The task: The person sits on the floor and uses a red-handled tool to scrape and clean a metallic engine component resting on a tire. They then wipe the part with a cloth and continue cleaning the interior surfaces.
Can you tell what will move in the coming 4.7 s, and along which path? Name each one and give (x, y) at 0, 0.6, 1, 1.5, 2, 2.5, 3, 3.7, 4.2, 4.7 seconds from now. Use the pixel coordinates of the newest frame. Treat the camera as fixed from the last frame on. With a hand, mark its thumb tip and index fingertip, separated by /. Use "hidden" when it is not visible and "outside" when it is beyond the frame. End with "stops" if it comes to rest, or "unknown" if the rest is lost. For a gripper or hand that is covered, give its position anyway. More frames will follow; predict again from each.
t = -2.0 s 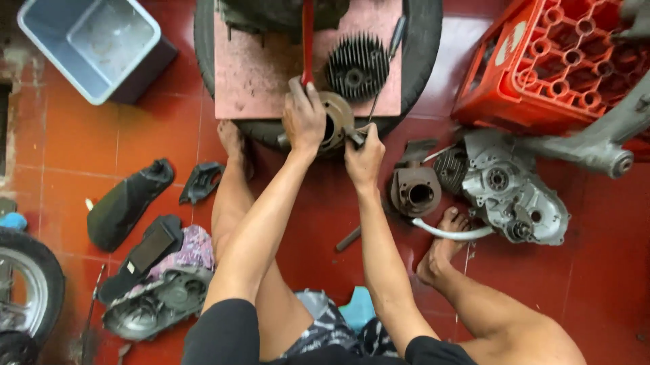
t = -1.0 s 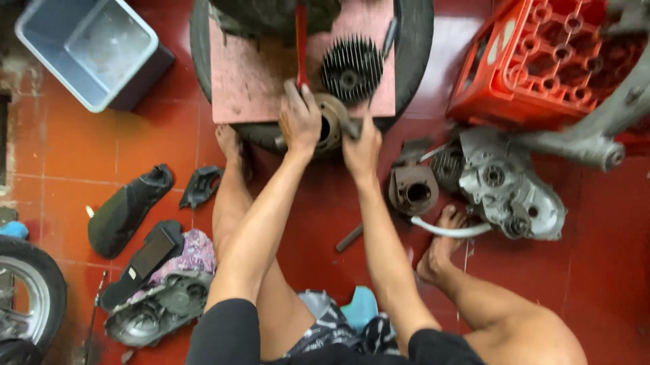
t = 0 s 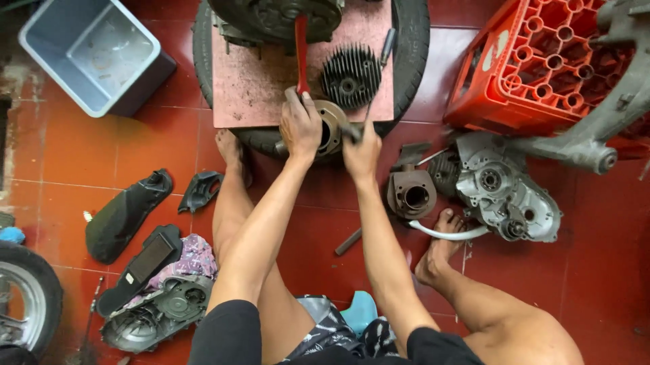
red-handled brush: (302, 59) (304, 57) (303, 58) (300, 57) (308, 59) (314, 62) (353, 86) (394, 123) (389, 127) (389, 139)
small dark sandpaper piece: (350, 132) (350, 142) (349, 149) (349, 132) (372, 100) (368, 76) (357, 61) stops
left hand: (305, 95)/(301, 93) (305, 94)/(302, 92) (305, 94)/(302, 92) (304, 94)/(300, 93) (311, 98)/(307, 94) (312, 96)/(309, 92) (336, 107)/(333, 93) (308, 104)/(312, 88) (314, 103)/(313, 92) (315, 104)/(318, 92)
right hand: (343, 133)/(353, 127) (344, 145)/(352, 139) (345, 145)/(352, 140) (343, 134)/(352, 126) (359, 102)/(370, 91) (364, 86)/(386, 62) (351, 99)/(360, 76) (368, 120)/(365, 111) (369, 120)/(365, 108) (368, 136)/(363, 128)

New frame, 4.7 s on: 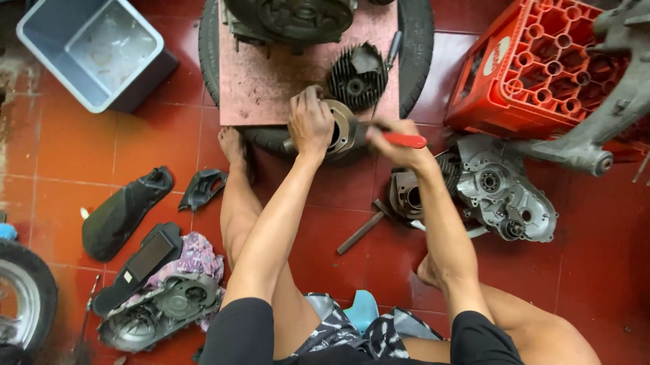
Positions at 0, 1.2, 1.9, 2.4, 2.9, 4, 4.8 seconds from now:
red-handled brush: (391, 138) (391, 145) (394, 149) (375, 121) (368, 105) (389, 139) (391, 114)
right hand: (371, 134)/(366, 127) (368, 143)/(362, 135) (373, 137)/(367, 137) (359, 127)/(363, 119) (349, 109)/(348, 102) (369, 142)/(365, 140) (372, 108)/(367, 95)

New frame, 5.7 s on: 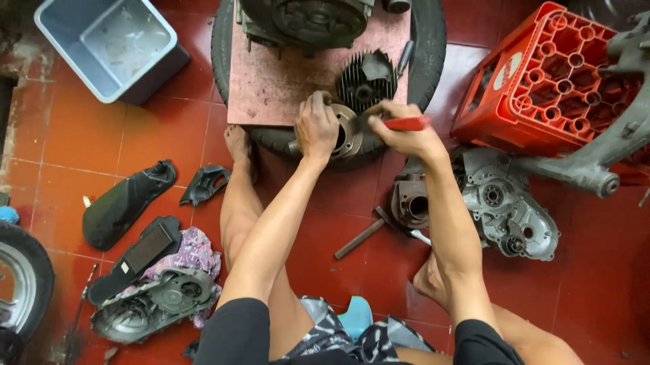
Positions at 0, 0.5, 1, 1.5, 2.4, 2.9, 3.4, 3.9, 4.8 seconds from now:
red-handled brush: (391, 124) (392, 145) (399, 153) (399, 148) (397, 141) (388, 111) (392, 140) (392, 135) (396, 141)
right hand: (370, 122)/(369, 114) (376, 147)/(371, 142) (377, 149)/(374, 148) (383, 137)/(377, 132) (380, 126)/(375, 122) (363, 113)/(365, 112) (373, 146)/(372, 152) (368, 145)/(366, 146) (377, 145)/(372, 141)

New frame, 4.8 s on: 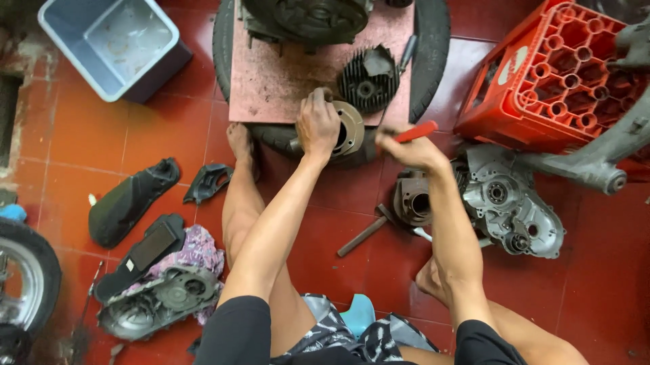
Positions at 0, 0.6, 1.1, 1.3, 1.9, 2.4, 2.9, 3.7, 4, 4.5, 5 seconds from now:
red-handled brush: (400, 137) (403, 126) (389, 129) (398, 122) (403, 122) (394, 115) (395, 125) (404, 125) (400, 125) (396, 140) (405, 173)
left hand: (324, 102)/(330, 95) (325, 102)/(332, 97) (325, 104)/(330, 98) (324, 104)/(330, 99) (324, 103)/(330, 98) (322, 104)/(330, 98) (322, 103)/(329, 98) (325, 101)/(332, 95) (327, 102)/(333, 96) (329, 102)/(334, 94) (309, 65)/(315, 73)
right hand: (381, 141)/(376, 138) (378, 127)/(376, 123) (368, 127)/(367, 125) (376, 116)/(376, 107) (382, 125)/(380, 127) (374, 108)/(368, 101) (376, 129)/(371, 134) (376, 119)/(374, 132) (378, 120)/(375, 120) (374, 152)/(373, 150) (407, 159)/(392, 161)

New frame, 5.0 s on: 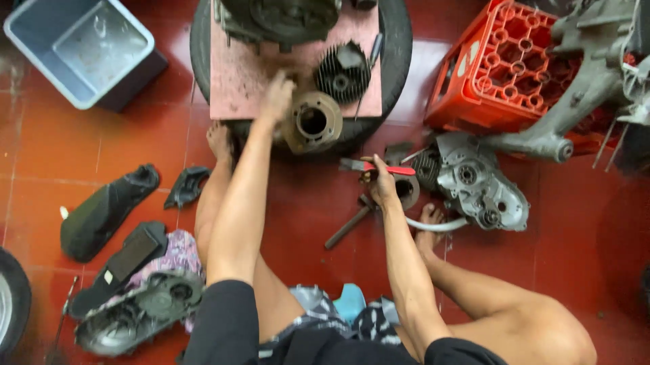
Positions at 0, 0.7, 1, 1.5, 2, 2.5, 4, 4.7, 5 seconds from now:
brownish metal engine cylinder block: (312, 123) (322, 107) (313, 108) (316, 110) stops
red-handled brush: (377, 167) (342, 189) (343, 184) (353, 167) (366, 153) (371, 154) (355, 149) (362, 134) (378, 114)
left hand: (282, 70)/(288, 77) (332, 118)/(321, 81) (331, 111)/(300, 82) (330, 98)/(317, 86) (319, 93)/(308, 88) (307, 92)/(306, 84) (317, 89)/(316, 101) stops
right hand: (377, 154)/(364, 158) (331, 180)/(329, 188) (333, 170)/(331, 182) (348, 151)/(338, 157) (349, 139)/(344, 139) (360, 139)/(354, 132) (333, 150)/(334, 150) (339, 144)/(335, 133) (358, 107)/(355, 102)

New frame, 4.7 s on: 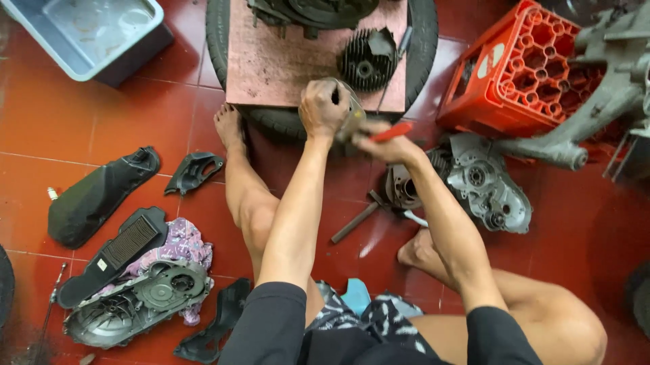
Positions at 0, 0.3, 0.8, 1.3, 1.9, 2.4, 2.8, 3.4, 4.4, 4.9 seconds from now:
brownish metal engine cylinder block: (336, 111) (335, 112) (335, 110) (336, 114) (337, 115) (333, 116) (334, 117) (334, 121) (344, 118) (328, 124)
red-handled brush: (378, 136) (396, 117) (379, 151) (345, 175) (361, 176) (347, 172) (393, 146) (412, 58) (408, 152) (438, 138)
larger dark sandpaper piece: (410, 152) (410, 152) (410, 152) (410, 152) (410, 152) (410, 152) (410, 152) (410, 152) (395, 163) (414, 137)
left hand: (340, 84)/(339, 96) (339, 85)/(338, 98) (338, 81)/(337, 96) (337, 83)/(335, 100) (339, 84)/(337, 100) (336, 85)/(334, 97) (336, 86)/(335, 98) (331, 93)/(330, 94) (334, 89)/(336, 102) (325, 88)/(320, 102)
right hand: (354, 144)/(350, 133) (377, 108)/(374, 103) (369, 132)/(372, 130) (324, 159)/(323, 152) (349, 154)/(348, 154) (325, 165)/(327, 158) (371, 134)/(369, 133) (390, 62)/(401, 56) (406, 163)/(412, 158) (409, 145)/(417, 140)

